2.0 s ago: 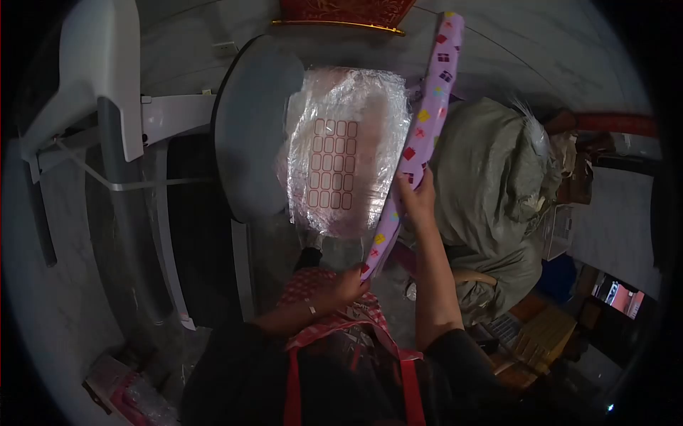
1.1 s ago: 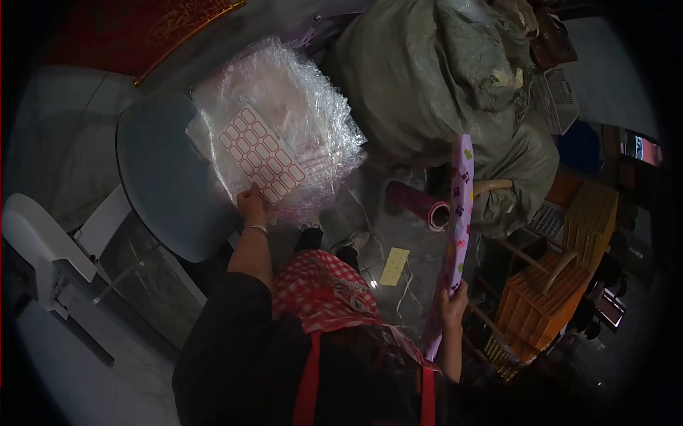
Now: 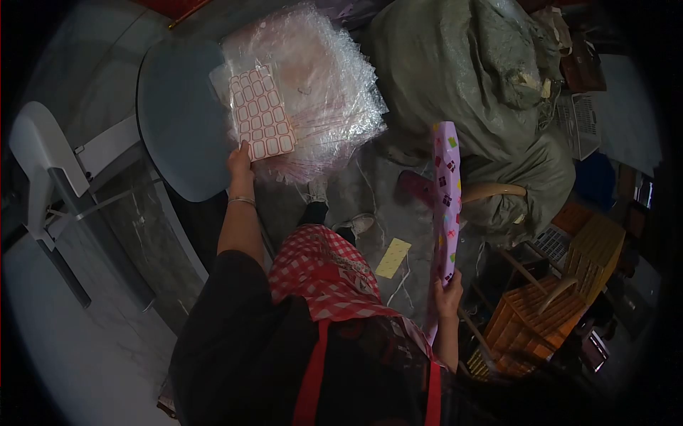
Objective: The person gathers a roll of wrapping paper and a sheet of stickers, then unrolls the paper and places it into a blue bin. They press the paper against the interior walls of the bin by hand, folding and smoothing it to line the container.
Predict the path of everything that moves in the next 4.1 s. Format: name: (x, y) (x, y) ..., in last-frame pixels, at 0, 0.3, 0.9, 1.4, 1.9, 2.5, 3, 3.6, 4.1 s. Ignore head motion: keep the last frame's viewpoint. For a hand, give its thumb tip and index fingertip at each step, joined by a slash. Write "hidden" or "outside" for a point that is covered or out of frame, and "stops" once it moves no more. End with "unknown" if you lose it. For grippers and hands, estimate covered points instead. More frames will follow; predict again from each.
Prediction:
lilac gift-print wrapping paper: (447, 229) (436, 248) (429, 288) (441, 267) (458, 297) (428, 322) (449, 337) (560, 292) (604, 278)
red-bordered sticker sheet: (261, 114) (276, 139) (324, 177) (472, 302) (480, 327) (444, 350) (460, 366) (567, 331) (611, 312)
dark pink wrapping paper roll: (416, 187) (416, 187) (416, 187) (416, 187) (416, 187) (419, 189) (428, 185) (405, 205) hidden
left hand: (240, 140)/(246, 146) (268, 166)/(274, 164) (308, 199)/(310, 205) (423, 292)/(418, 291) (444, 253)/(446, 241) (437, 217)/(434, 207) (455, 207)/(447, 198) (450, 220)/(441, 211) (513, 249)/(509, 238)
right hand: (437, 277)/(450, 268) (428, 291)/(440, 281) (425, 317)/(433, 310) (446, 314)/(437, 308) (440, 334)/(439, 331) (418, 355)/(411, 357) (430, 362)/(428, 361) (538, 319)/(538, 314) (589, 297)/(590, 294)

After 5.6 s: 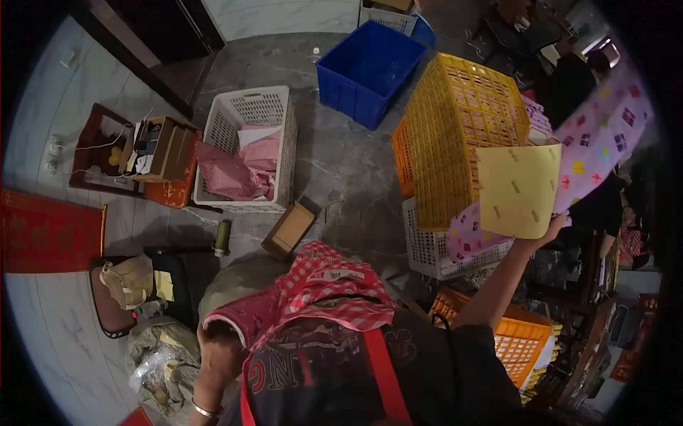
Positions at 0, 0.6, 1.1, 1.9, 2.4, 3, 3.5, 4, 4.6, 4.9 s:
lilac gift-print wrapping paper: (571, 170) (466, 62) outside outside outside (386, 13) (384, 20) (385, 2) outside outside
red-bordered sticker sheet: (518, 191) (505, 29) outside outside outside (375, 23) (377, 29) (384, 6) outside outside
dark pink wrapping paper roll: (245, 317) (244, 183) (254, 69) (240, 20) (288, 5) (340, 10) (346, 6) outside (326, 0) (326, 0)
left hand: (248, 339)/(243, 333) (241, 192)/(232, 190) (249, 58)/(244, 59) (239, 1)/(237, 2) outside outside outside outside outside outside
right hand: (559, 214)/(556, 194) (483, 37)/(489, 45) outside outside outside (363, 3)/(368, 7) (364, 12)/(368, 16) outside/(372, 4) outside outside

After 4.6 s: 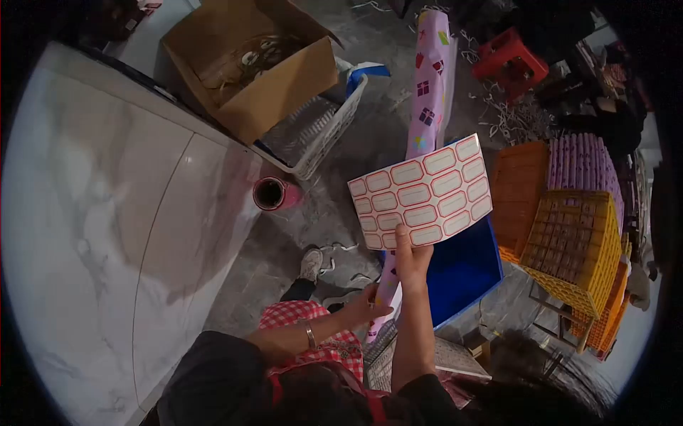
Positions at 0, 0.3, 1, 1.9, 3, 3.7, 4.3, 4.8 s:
lilac gift-print wrapping paper: (419, 151) (416, 157) (442, 256) (437, 266) (472, 402) (495, 419) outside outside
red-bordered sticker sheet: (422, 196) (423, 215) (208, 39) (255, 94) hidden hidden hidden hidden
left hand: (390, 310)/(387, 289) (338, 242)/(360, 245) (229, 92)/(233, 85) (420, 266)/(424, 259) (460, 362)/(463, 347) (486, 367)/(490, 352) (497, 376)/(499, 357) (518, 413)/(514, 382)
right hand: (399, 228)/(403, 216) (414, 247)/(416, 231) (436, 296)/(447, 290) (384, 341)/(410, 319) outside outside unknown

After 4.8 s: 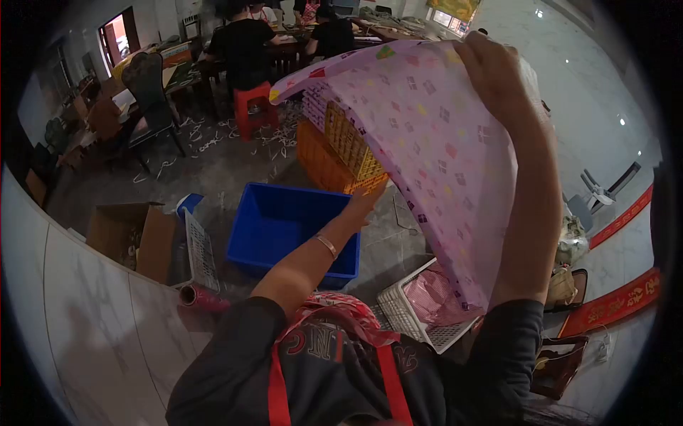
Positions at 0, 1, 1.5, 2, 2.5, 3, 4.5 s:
lilac gift-print wrapping paper: (438, 154) (525, 254) (554, 294) (556, 294) (552, 276) (548, 255) (302, 230)
left hand: (380, 182)/(371, 189) (440, 247)/(439, 242) (463, 266)/(461, 265) (455, 268)/(457, 259) (450, 238)/(451, 238) (440, 217)/(437, 211) (238, 213)/(235, 210)

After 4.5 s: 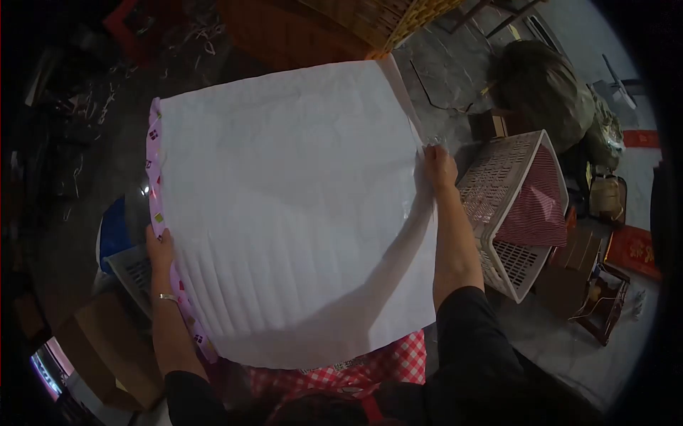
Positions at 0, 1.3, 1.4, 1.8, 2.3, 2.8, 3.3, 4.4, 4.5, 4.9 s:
lilac gift-print wrapping paper: (293, 213) (304, 191) (306, 195) (288, 216) (284, 221) (287, 223) (306, 217) (305, 210) (305, 208) (328, 217)
left hand: (165, 229)/(158, 225) (171, 222)/(156, 215) (166, 220)/(152, 215) (167, 224)/(167, 224) (166, 222)/(167, 220) (168, 222)/(166, 220) (256, 224)/(239, 205) (255, 226)/(236, 207) (255, 225)/(237, 207) (248, 221)/(232, 205)
right hand: (428, 148)/(433, 153) (475, 178)/(475, 173) (475, 190)/(475, 185) (433, 210)/(433, 216) (439, 202)/(441, 206) (440, 207)/(441, 208) (427, 180)/(435, 174) (413, 179)/(427, 168) (422, 184)/(434, 173) (429, 261)/(434, 264)

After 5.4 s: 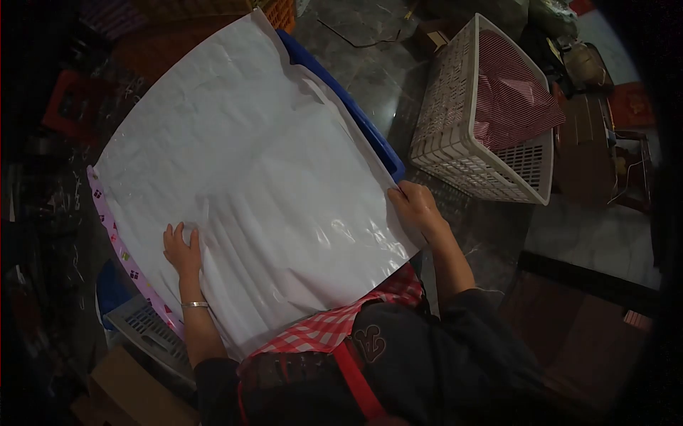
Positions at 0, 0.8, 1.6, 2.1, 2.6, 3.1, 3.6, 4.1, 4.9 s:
lilac gift-print wrapping paper: (256, 186) (233, 203) (221, 214) (230, 210) (235, 212) (221, 214) (231, 221) (231, 208) (234, 196)
left hand: (193, 231)/(180, 224) (130, 297)/(123, 283) (141, 293)/(136, 281) (140, 294)/(138, 282) (151, 317)/(134, 303) (150, 285)/(127, 278) (140, 286)/(118, 270) (145, 299)/(130, 276) (193, 173)/(173, 157)
right hand: (392, 193)/(398, 196) (398, 198)/(390, 191) (424, 209)/(395, 198) (421, 193)/(399, 186) (416, 191)/(394, 183) (420, 191)/(396, 180) (418, 184)/(399, 173) (422, 183)/(414, 176) (412, 202)/(402, 193)

